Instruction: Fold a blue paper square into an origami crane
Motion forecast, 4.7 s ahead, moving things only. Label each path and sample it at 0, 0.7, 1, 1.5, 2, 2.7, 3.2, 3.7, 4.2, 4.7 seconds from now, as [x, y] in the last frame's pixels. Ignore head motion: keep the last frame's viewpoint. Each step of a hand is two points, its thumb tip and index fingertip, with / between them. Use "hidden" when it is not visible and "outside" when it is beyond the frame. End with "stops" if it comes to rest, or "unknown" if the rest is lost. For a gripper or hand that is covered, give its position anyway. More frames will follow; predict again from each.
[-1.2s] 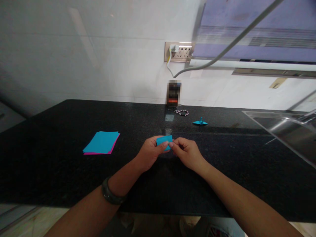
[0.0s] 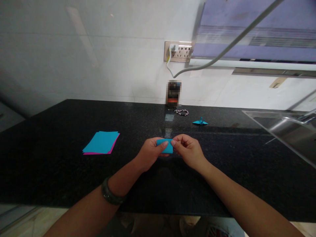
folded blue origami paper: [166, 146] [168, 147] [168, 150] [169, 152] [167, 147] [168, 153] [166, 146] [166, 151] [167, 147] [167, 146]
left hand: [169, 143]/[171, 144] [169, 144]/[170, 143] [169, 144]/[171, 144] [168, 146]/[169, 148] [165, 141]/[165, 144] [168, 146]/[169, 149] [164, 141]/[164, 143] [168, 145]/[168, 147] [168, 143]/[168, 145] [166, 142]/[167, 142]
right hand: [172, 143]/[173, 144] [174, 142]/[175, 145] [173, 145]/[174, 148] [172, 144]/[172, 148] [177, 141]/[176, 151] [172, 144]/[172, 148] [175, 144]/[176, 148] [173, 149]/[172, 151] [172, 145]/[172, 147] [172, 143]/[171, 145]

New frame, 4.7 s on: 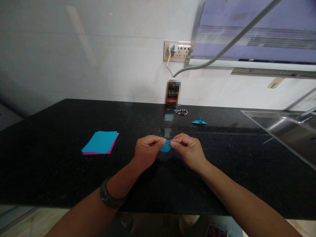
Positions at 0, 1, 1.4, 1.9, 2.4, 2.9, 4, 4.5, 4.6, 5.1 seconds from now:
folded blue origami paper: [166, 145] [174, 148] [171, 154] [169, 152] [164, 144] [170, 154] [168, 147] [170, 145] stops
left hand: [165, 141]/[166, 142] [168, 144]/[168, 148] [169, 146]/[170, 152] [168, 145]/[170, 149] [163, 139]/[165, 142] [170, 147]/[171, 151] [168, 143]/[169, 146] [165, 142]/[167, 145] [164, 141]/[166, 144] [166, 142]/[165, 148]

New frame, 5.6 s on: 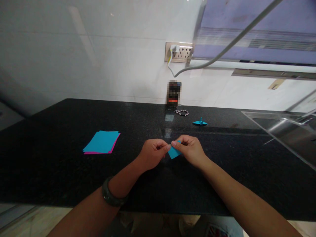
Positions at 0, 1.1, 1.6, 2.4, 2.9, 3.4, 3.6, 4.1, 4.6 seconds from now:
folded blue origami paper: [174, 151] [175, 151] [175, 155] [172, 147] [166, 141] [172, 148] stops
left hand: [171, 146]/[168, 154] [170, 146]/[169, 152] [172, 151]/[172, 155] [169, 144]/[168, 149] [163, 138]/[162, 144] [168, 141]/[170, 140] [168, 141]/[172, 139] [168, 142]/[172, 138] [168, 148]/[172, 138]
right hand: [172, 143]/[175, 148] [176, 142]/[176, 146] [174, 145]/[174, 148] [171, 148]/[175, 148] [178, 136]/[178, 137] [174, 142]/[170, 143] stops

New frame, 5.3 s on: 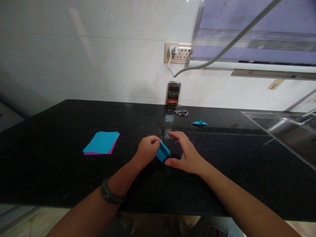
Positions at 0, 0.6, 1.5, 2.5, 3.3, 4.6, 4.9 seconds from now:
folded blue origami paper: [163, 153] [167, 147] [165, 148] [161, 149] [163, 151] stops
left hand: [160, 143]/[163, 144] [167, 144]/[168, 145] [165, 140]/[165, 145] [164, 138]/[165, 143] [167, 143]/[166, 145] [164, 140]/[166, 147] [164, 140]/[166, 149]
right hand: [166, 160]/[168, 134] [175, 140]/[173, 141] [173, 142]/[173, 139] [172, 153]/[164, 145] [171, 144]/[169, 149] [169, 150]/[169, 152] [169, 151]/[169, 153]

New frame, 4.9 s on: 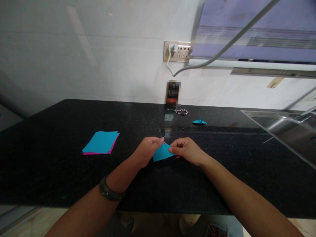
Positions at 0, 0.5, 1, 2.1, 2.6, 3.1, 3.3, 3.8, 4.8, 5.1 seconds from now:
folded blue origami paper: [162, 151] [163, 155] [163, 155] [164, 154] [164, 156] [162, 149] [161, 146] [166, 148] [167, 139] [168, 147]
left hand: [164, 139]/[166, 148] [169, 145]/[167, 148] [168, 146]/[166, 148] [166, 143]/[166, 148] [166, 146]/[166, 149] [163, 140]/[162, 143] [161, 137]/[159, 140] [165, 141]/[164, 143] [165, 140]/[163, 143] [167, 143]/[167, 144]
right hand: [169, 150]/[169, 152] [170, 151]/[171, 154] [169, 151]/[170, 154] [169, 151]/[170, 153] [169, 149]/[168, 152] [174, 147]/[173, 150] [177, 144]/[176, 147] [169, 144]/[172, 148] [174, 144]/[174, 140] [173, 140]/[172, 138]

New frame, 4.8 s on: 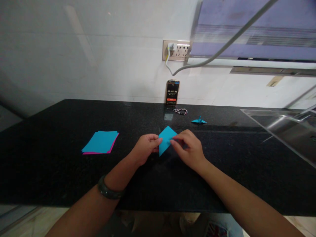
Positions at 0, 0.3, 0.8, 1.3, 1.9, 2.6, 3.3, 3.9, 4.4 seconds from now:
folded blue origami paper: [166, 139] [167, 146] [166, 146] [161, 147] [162, 146] [163, 147] [164, 148] [165, 148] [164, 152]
right hand: [173, 144]/[173, 140] [172, 139]/[172, 138] [173, 142]/[168, 138] [171, 150]/[163, 142] [171, 146]/[164, 144] [168, 144]/[169, 151] [168, 144]/[170, 150] [168, 145]/[170, 150] [167, 147]/[170, 153]

